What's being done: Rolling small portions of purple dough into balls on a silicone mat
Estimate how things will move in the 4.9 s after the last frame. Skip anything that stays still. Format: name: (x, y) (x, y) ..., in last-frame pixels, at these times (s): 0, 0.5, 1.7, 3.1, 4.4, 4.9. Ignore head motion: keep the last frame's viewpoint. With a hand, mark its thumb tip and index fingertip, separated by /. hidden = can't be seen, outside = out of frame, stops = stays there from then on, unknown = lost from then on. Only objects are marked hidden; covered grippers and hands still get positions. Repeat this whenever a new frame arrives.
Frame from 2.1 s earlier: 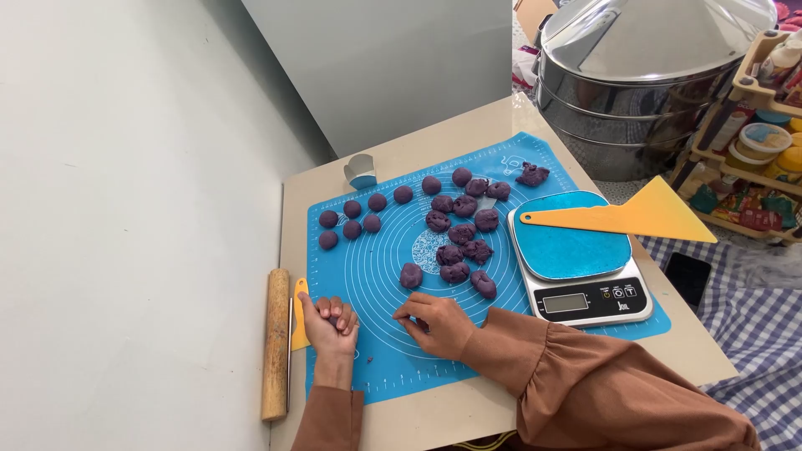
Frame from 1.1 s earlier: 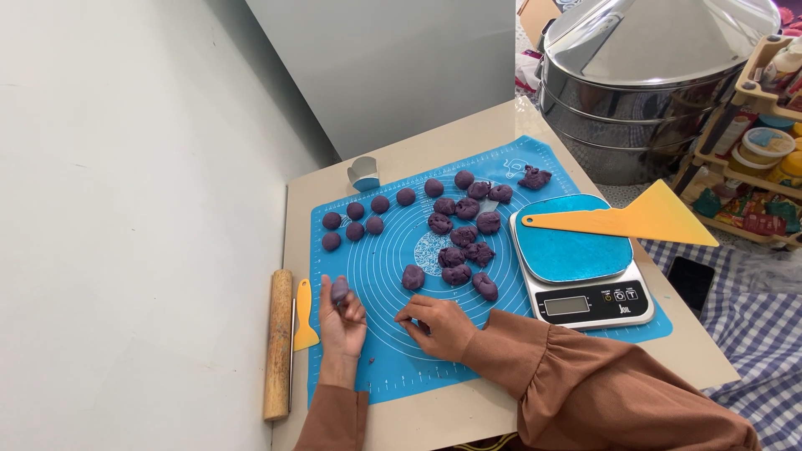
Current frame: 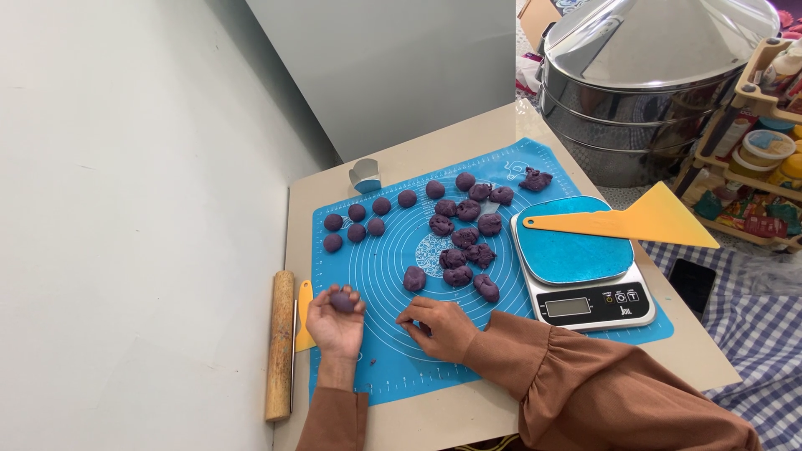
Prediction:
left hand: (323, 292)/(334, 289) (335, 280)/(344, 282) (318, 281)/(336, 288) (369, 291)/(352, 281) (362, 281)/(340, 267) (368, 338)/(348, 332)

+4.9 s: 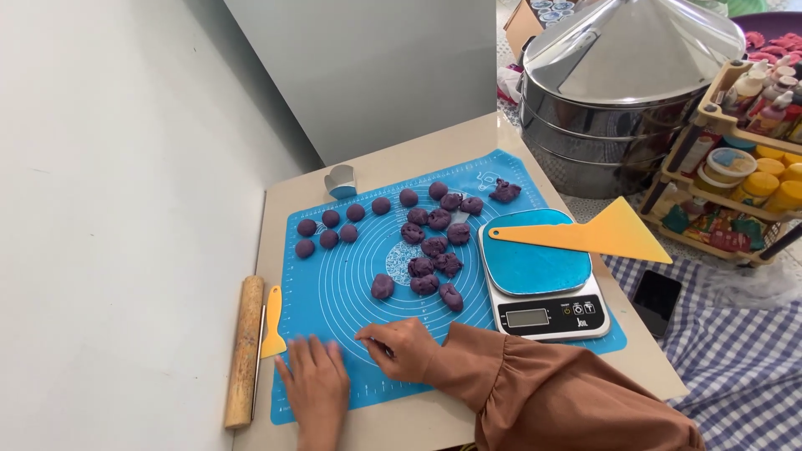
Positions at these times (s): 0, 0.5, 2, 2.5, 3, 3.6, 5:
left hand: (334, 346)/(315, 339) (367, 362)/(356, 329) (376, 388)/(368, 343) (331, 340)/(322, 311) (352, 375)/(348, 370) (365, 375)/(355, 338) (363, 380)/(357, 343)

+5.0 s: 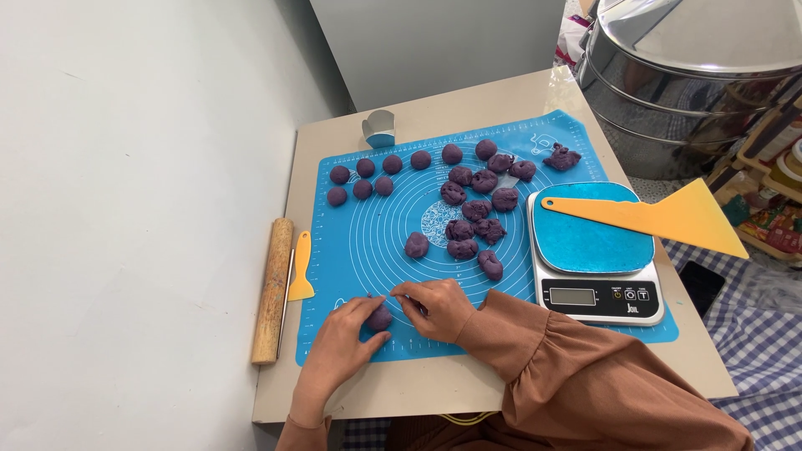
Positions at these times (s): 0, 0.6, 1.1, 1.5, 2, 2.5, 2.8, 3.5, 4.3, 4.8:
purple dough ball: (378, 318) (410, 180) stops
oblong purple dough portion: (416, 246) (416, 246) (416, 246) (416, 246) (416, 246) (415, 244) (409, 250) (408, 253) (411, 259) (407, 261)
left hand: (388, 335)/(384, 298) (417, 189)/(410, 170) (379, 204)/(386, 202) (380, 225)/(385, 223) (403, 238)/(407, 228) (416, 247)/(417, 222) (418, 262)/(421, 235) (416, 273)/(421, 240) (414, 277)/(421, 249) (409, 279)/(416, 238)
right hand: (400, 299)/(392, 293) (402, 294)/(398, 295) (400, 293)/(400, 295) (369, 301)/(369, 301) (376, 339)/(371, 340) (364, 339)/(379, 338) (401, 260)/(409, 261) (406, 254)/(410, 257) (403, 258)/(407, 261) (407, 264)/(409, 239)

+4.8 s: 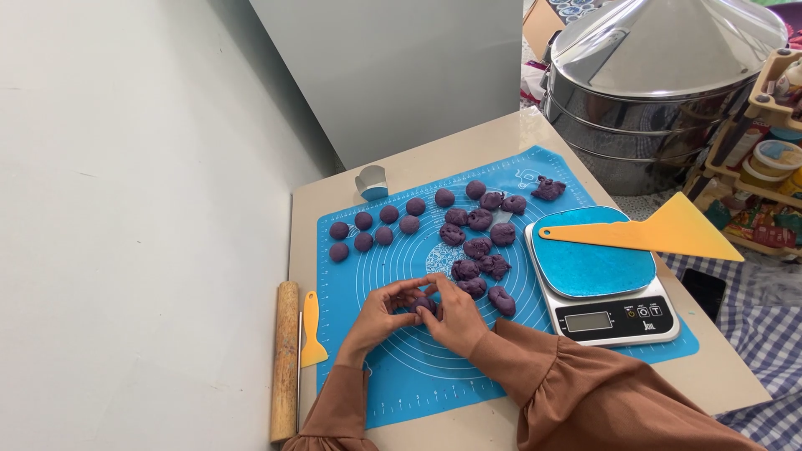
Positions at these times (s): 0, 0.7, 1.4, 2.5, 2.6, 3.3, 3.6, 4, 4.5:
oblong purple dough portion: (422, 304) (417, 293) (420, 293) (421, 297) (420, 298) (420, 293) (412, 293) stops
left hand: (426, 323)/(427, 280) (419, 300)/(418, 289) (419, 303)/(419, 289) (413, 309)/(411, 303) (413, 309)/(411, 302) (410, 300)/(415, 291) (409, 300)/(415, 284) (414, 302)/(416, 294) (414, 301)/(419, 284)
right hand: (421, 308)/(420, 282) (420, 302)/(416, 281) (423, 297)/(420, 287) (419, 304)/(414, 293) (420, 302)/(415, 294) (419, 300)/(422, 295) (419, 300)/(422, 301) (417, 301)/(422, 305) (418, 301)/(419, 292)

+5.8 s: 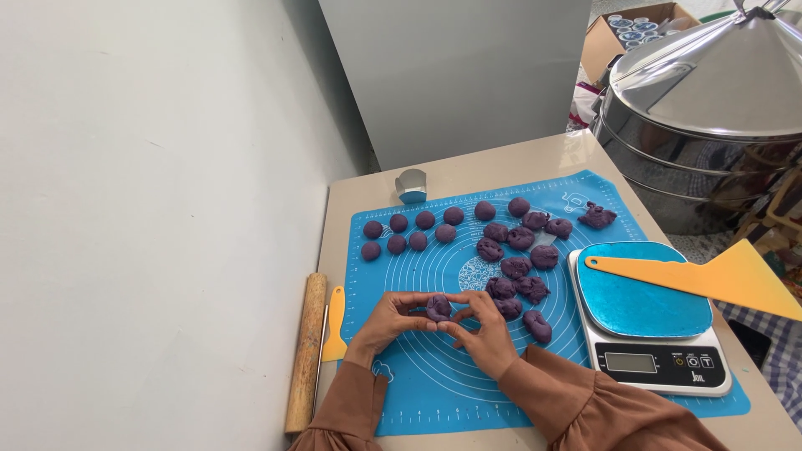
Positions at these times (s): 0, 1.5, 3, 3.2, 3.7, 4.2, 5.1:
oblong purple dough portion: (437, 308) (440, 304) (433, 318) (433, 315) (434, 310) (439, 326) (452, 316)
left hand: (437, 325)/(443, 299) (439, 311)/(439, 291) (430, 317)/(436, 301) (428, 311)/(433, 295) (422, 309)/(426, 285) (432, 328)/(434, 293) (428, 303)/(433, 295)
right hand: (439, 327)/(443, 297) (445, 315)/(446, 301) (435, 335)/(427, 315) (438, 333)/(424, 318) (439, 331)/(428, 319) (431, 346)/(436, 297) (448, 318)/(440, 308)

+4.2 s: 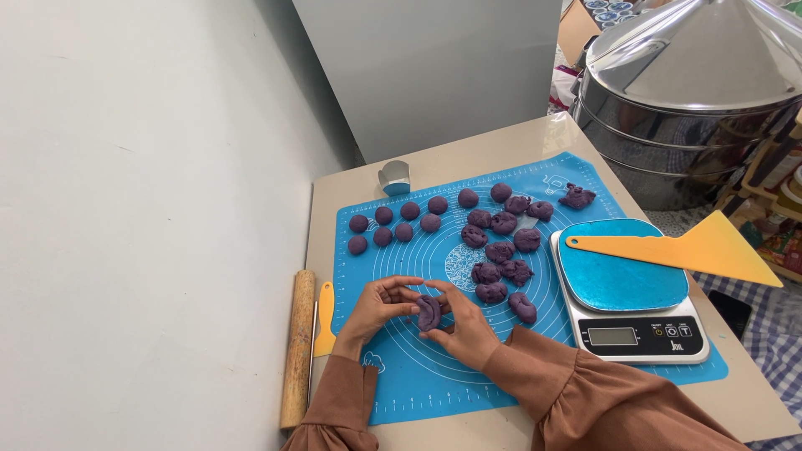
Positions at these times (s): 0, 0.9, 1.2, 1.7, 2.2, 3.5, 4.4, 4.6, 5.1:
oblong purple dough portion: (429, 312) (441, 301) (437, 303) (434, 292) (431, 296) (433, 294) (434, 298) (436, 302) (464, 319)
left hand: (422, 314)/(423, 279) (417, 290)/(421, 282) (429, 328)/(434, 296) (433, 298)/(435, 287) (433, 307)/(433, 289) (427, 291)/(440, 281) (427, 297)/(434, 285) (423, 291)/(432, 285) (408, 279)/(418, 279)
right hand: (422, 331)/(424, 283) (436, 303)/(429, 294) (429, 306)/(429, 299) (437, 302)/(431, 281) (436, 304)/(430, 284) (448, 294)/(434, 295) (424, 305)/(433, 283) (432, 308)/(430, 282) (456, 278)/(452, 323)

